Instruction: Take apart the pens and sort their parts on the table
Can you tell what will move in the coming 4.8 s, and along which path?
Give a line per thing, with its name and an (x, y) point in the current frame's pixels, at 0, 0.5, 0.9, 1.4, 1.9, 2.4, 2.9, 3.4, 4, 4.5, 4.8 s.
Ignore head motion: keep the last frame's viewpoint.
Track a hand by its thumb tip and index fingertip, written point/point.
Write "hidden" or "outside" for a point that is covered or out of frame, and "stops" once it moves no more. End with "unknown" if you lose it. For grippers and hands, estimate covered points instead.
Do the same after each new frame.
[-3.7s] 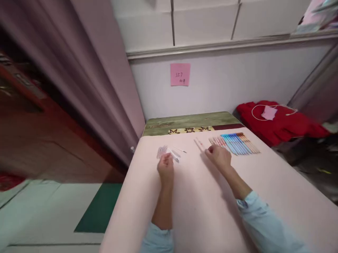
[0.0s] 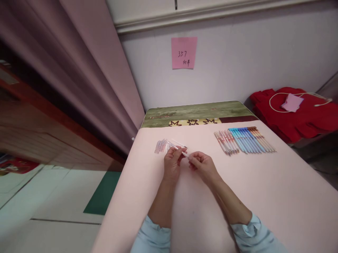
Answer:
pink patterned pen (barrel): (175, 148) (164, 146) (148, 146) (149, 149) (152, 150) (149, 155) (144, 182) (158, 161) (151, 157) (153, 155) (153, 152)
white pen refill: hidden (179, 153) (168, 150) (163, 159) (173, 159) (181, 143) (178, 144) (176, 150) hidden hidden hidden
translucent pen grip: hidden (192, 156) (198, 151) (176, 151) hidden hidden hidden hidden hidden hidden hidden
bunch of white pen refills: (173, 150) (173, 150) (173, 150) (173, 150) (173, 150) (173, 150) (173, 150) (173, 150) (171, 156) stops
left hand: (181, 149)/(180, 149) (172, 147)/(169, 147) (157, 146)/(154, 146) (157, 150)/(154, 149) (158, 151)/(156, 151) (151, 160)/(151, 161) (140, 186)/(141, 187) (156, 165)/(157, 167) (150, 164)/(151, 164) (152, 158)/(153, 158) (152, 153)/(152, 153)
right hand: (189, 157)/(191, 159) (190, 157)/(191, 159) (200, 150)/(202, 152) (177, 150)/(179, 152) (177, 166)/(178, 171) (185, 145)/(185, 145) (184, 147)/(184, 146) (181, 154)/(182, 155) (166, 151)/(171, 149) (167, 153)/(170, 146) unknown

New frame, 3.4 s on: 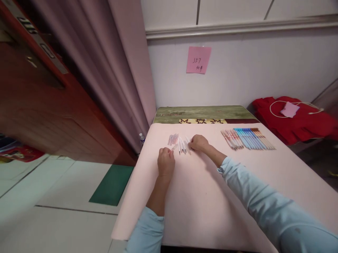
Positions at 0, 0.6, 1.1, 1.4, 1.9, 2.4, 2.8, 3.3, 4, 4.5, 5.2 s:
pink patterned pen (barrel): (173, 149) (167, 145) (168, 144) (167, 142) (170, 143) (171, 143) (171, 141) (165, 140) (166, 141) (166, 142) hidden
bunch of white pen refills: (183, 145) (181, 148) (182, 150) (183, 148) (184, 145) (188, 143) (190, 141) hidden hidden hidden hidden
left hand: (171, 152)/(172, 154) (166, 151)/(166, 152) (167, 147)/(167, 147) (165, 143)/(165, 143) (169, 144)/(169, 144) (171, 143)/(171, 144) (169, 142)/(170, 144) (162, 143)/(163, 143) stops
right hand: (191, 146)/(192, 148) (178, 142)/(181, 141) (179, 145)/(180, 140) unknown

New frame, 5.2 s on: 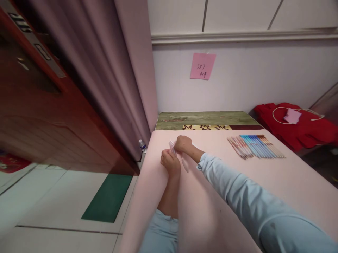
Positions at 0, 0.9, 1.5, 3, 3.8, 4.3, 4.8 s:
peach patterned pen (barrel): (233, 148) (233, 148) (233, 148) (233, 148) (230, 146) (203, 154) (204, 153)
left hand: (169, 152)/(170, 151) (171, 151)/(172, 150) (174, 152)/(174, 150) (173, 165)/(174, 159) (171, 165)/(170, 161) (205, 152)/(206, 149) (208, 152)/(207, 153)
right hand: (176, 150)/(178, 147) (195, 148)/(194, 149) (201, 157)/(201, 156) (222, 157)/(222, 160) (240, 152)/(241, 152) (213, 159)/(209, 163) (213, 160)/(208, 165)

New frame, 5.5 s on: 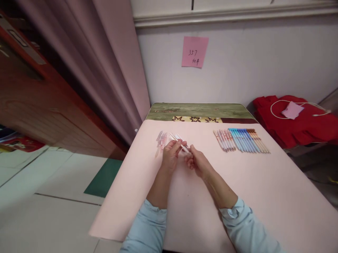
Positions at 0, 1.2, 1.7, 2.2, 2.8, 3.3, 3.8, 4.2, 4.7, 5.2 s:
peach patterned pen (barrel): (180, 143) (174, 140) (164, 139) (148, 145) (154, 149) (155, 148) (155, 152) stops
pale pink patterned pen (barrel): (218, 141) (218, 141) (218, 141) (218, 141) (218, 141) (218, 141) (217, 138) (211, 142) (186, 150) (187, 149)
white pen refill: hidden hidden (178, 149) (179, 144) (176, 139) (180, 143) (180, 143) (180, 143) hidden hidden
translucent pen grip: hidden hidden (190, 149) (176, 150) (176, 150) (176, 150) (176, 150) (176, 150) hidden hidden
left hand: (180, 141)/(180, 142) (178, 140)/(178, 140) (168, 138)/(168, 139) (152, 148)/(149, 147) (152, 152)/(152, 152) (152, 152)/(153, 149) (152, 153)/(153, 149) (185, 165)/(186, 163) (185, 147)/(187, 144) (188, 146)/(189, 146)
right hand: (189, 147)/(185, 152) (187, 148)/(184, 155) (191, 149)/(191, 151) (183, 150)/(187, 153) (174, 143)/(177, 143) (205, 147)/(204, 148) (222, 147)/(224, 147) (217, 149)/(219, 150) (192, 157)/(190, 161) (190, 157)/(191, 161)

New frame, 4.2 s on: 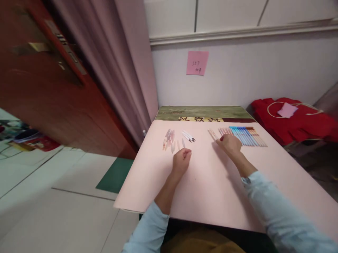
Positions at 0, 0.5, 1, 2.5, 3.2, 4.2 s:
pale pink patterned pen (barrel): (213, 136) (192, 140) (193, 139) (190, 139) (166, 135) (168, 144)
white pen refill: hidden hidden hidden hidden (186, 145) (186, 137)
left hand: (191, 152)/(192, 152) (191, 137)/(192, 136) (194, 136)/(194, 137) (190, 135)/(189, 136) (171, 135)/(169, 136) (169, 148)/(167, 147)
right hand: (219, 141)/(220, 143) (197, 144)/(196, 149) (196, 144)/(196, 150) (199, 142)/(195, 146) (191, 149)/(194, 153) (195, 138)/(194, 137)

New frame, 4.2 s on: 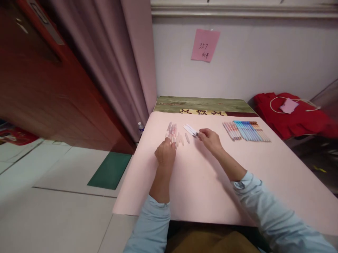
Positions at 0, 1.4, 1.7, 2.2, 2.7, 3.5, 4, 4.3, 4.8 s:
white and pink pen (barrel): hidden (201, 132) (201, 132) (198, 129) (198, 131) (196, 131) (196, 130) (195, 130) (181, 128)
left hand: (173, 144)/(170, 143) (200, 131)/(200, 130) (201, 130)/(201, 130) (200, 130)/(200, 131) (199, 129)/(197, 131) (197, 128)/(196, 130) (197, 128)/(196, 129) (200, 130)/(198, 132) (188, 128)/(188, 131)
right hand: (201, 134)/(199, 132) (206, 137)/(204, 141) (205, 134)/(202, 140) (203, 136)/(200, 141) (206, 133)/(200, 141) (205, 133)/(198, 142) (205, 133)/(200, 142) (204, 136)/(201, 140) (199, 140)/(200, 145)

